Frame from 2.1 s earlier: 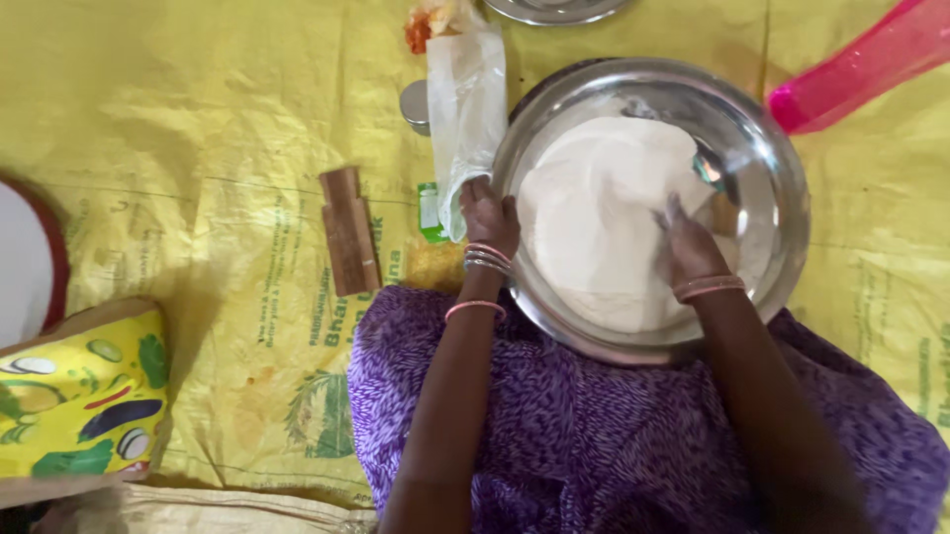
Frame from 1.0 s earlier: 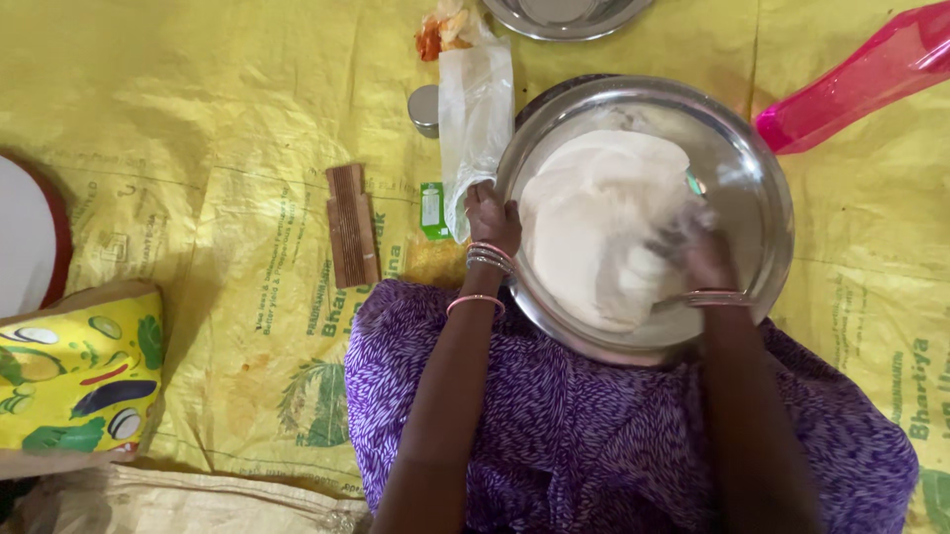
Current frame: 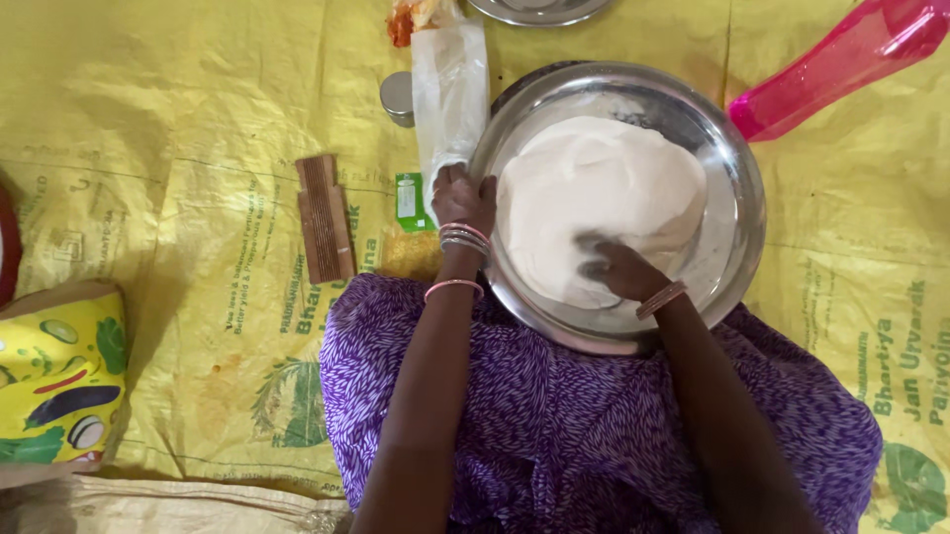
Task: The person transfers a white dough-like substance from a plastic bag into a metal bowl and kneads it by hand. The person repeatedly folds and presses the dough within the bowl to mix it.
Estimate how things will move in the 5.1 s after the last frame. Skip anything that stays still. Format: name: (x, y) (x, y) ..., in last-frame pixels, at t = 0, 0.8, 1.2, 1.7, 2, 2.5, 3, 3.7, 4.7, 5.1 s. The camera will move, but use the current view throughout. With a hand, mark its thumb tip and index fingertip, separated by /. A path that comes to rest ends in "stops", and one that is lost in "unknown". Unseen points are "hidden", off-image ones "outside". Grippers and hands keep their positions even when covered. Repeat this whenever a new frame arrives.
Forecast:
white flour mixture: (600, 211) (594, 215) (600, 210) (602, 215) (606, 216) (603, 216) (597, 225) (604, 230) (605, 237) (609, 229)
right hand: (590, 276)/(586, 252) (638, 265)/(620, 257) (516, 246)/(512, 240) (586, 209)/(590, 188) (587, 289)/(577, 263) (575, 258)/(582, 229) (623, 175)/(640, 163) (605, 167)/(602, 156) (567, 193)/(562, 179) (596, 238)/(586, 221)

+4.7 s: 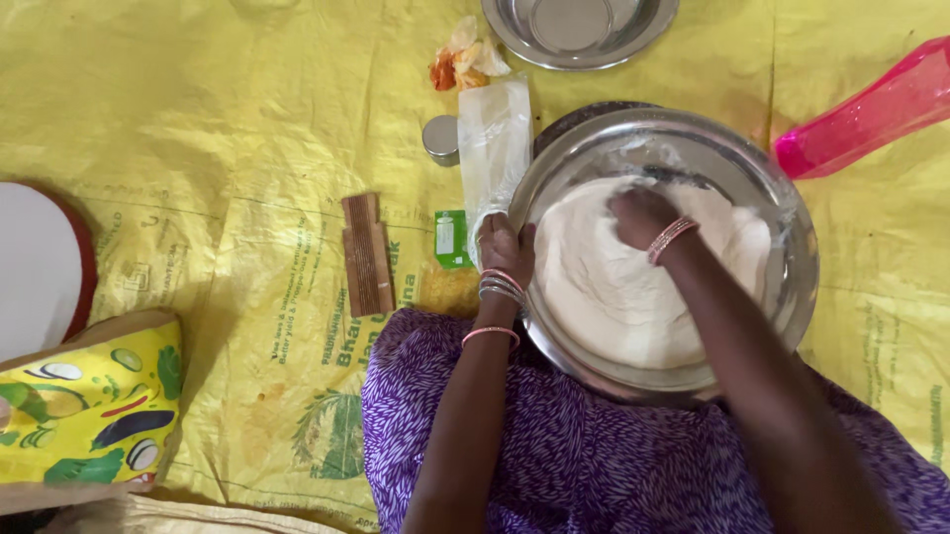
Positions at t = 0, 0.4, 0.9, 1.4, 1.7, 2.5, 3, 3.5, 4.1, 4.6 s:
large steel bowl: (662, 254) (664, 246) (663, 229) (698, 237) (711, 242) (696, 197) (696, 210) (691, 177) (704, 174) (631, 209)
white flour mixture: (647, 271) (652, 264) (647, 248) (662, 197) stops
translucent plastic bag: (494, 160) (492, 155) (501, 148) (487, 220) (519, 256) (668, 200) (740, 173) (728, 138) (754, 172) (669, 240)
dark round board: (576, 116) (576, 116) hidden hidden hidden hidden hidden (542, 192) (555, 202) hidden
left hand: (532, 226)/(508, 220) (529, 221)/(506, 215) (521, 201)/(501, 211) (515, 233)/(517, 224) (627, 284)/(604, 243) (738, 339)/(710, 324) (639, 350)/(633, 342) (570, 234)/(570, 229) (568, 258)/(555, 260) (537, 283)/(536, 281)
right hand: (607, 228)/(603, 213) (638, 276)/(628, 258) (714, 244)/(713, 218) (742, 293)/(758, 248) (666, 313)/(691, 268) unknown

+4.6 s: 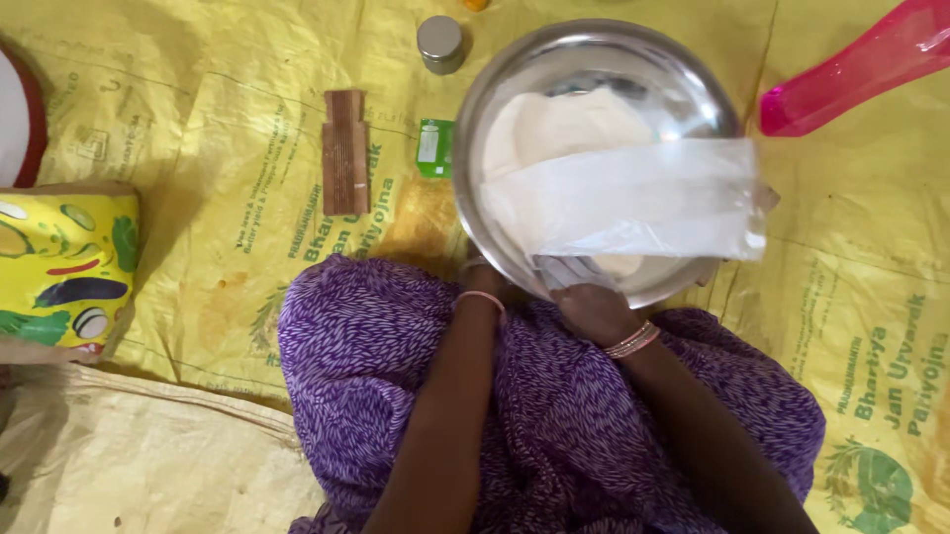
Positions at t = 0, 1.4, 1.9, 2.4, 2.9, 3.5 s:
large steel bowl: (598, 163) (587, 182) (595, 177) (589, 183) stops
white flour mixture: (572, 171) (566, 189) (579, 194) (578, 201) (577, 211) (583, 207)
translucent plastic bag: (631, 200) (275, 54) (370, 85) (366, 88) (380, 95) (298, 82)
left hand: (499, 233)/(498, 232) (298, 109)/(303, 86) (391, 111)/(398, 96) (381, 124)/(387, 116) (404, 121)/(416, 115) (366, 118)/(394, 88)
right hand: (561, 292)/(549, 270) (532, 233)/(525, 219) (549, 331)/(572, 318) (624, 201)/(604, 195) (590, 260)/(596, 252) (600, 219)/(608, 198)

